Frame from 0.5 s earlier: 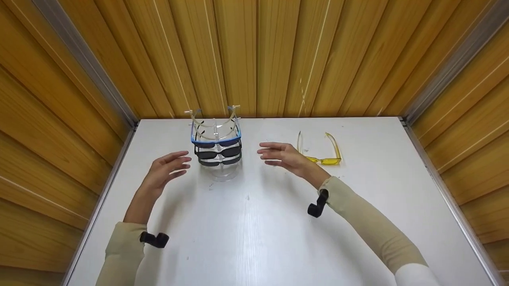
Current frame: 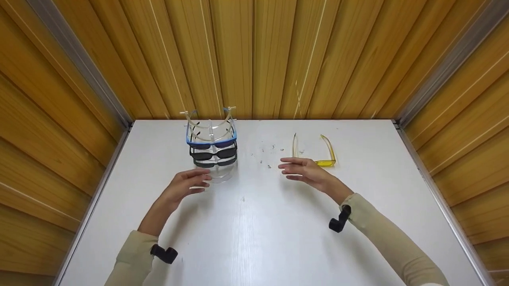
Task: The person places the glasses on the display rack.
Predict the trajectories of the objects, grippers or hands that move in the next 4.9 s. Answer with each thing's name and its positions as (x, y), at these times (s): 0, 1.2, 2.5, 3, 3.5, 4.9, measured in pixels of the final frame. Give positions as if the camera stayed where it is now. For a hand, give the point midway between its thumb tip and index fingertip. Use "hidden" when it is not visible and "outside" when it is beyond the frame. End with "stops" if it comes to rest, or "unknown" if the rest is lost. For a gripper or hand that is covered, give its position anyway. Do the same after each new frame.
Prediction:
yellow-lensed glasses: (317, 162) (317, 162) (317, 162) (313, 161) (312, 163) (276, 199)
left hand: (213, 178) (267, 184) (295, 158) (297, 156) (295, 158) (258, 185)
right hand: (287, 167) (339, 180) (345, 161) (341, 159) (339, 161) (301, 191)

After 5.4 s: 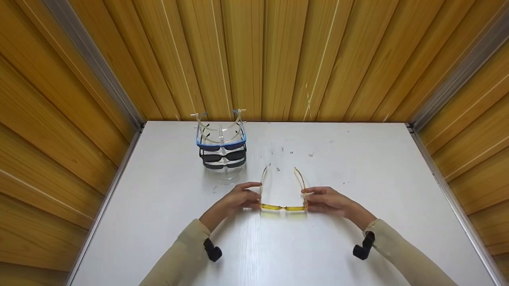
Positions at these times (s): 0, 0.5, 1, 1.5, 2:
yellow-lensed glasses: (283, 207) (283, 205) (285, 200) (286, 190) (284, 170)
left hand: (265, 194) (265, 193) (265, 187) (264, 177) (261, 157)
right hand: (308, 198) (309, 198) (312, 191) (315, 179) (317, 159)

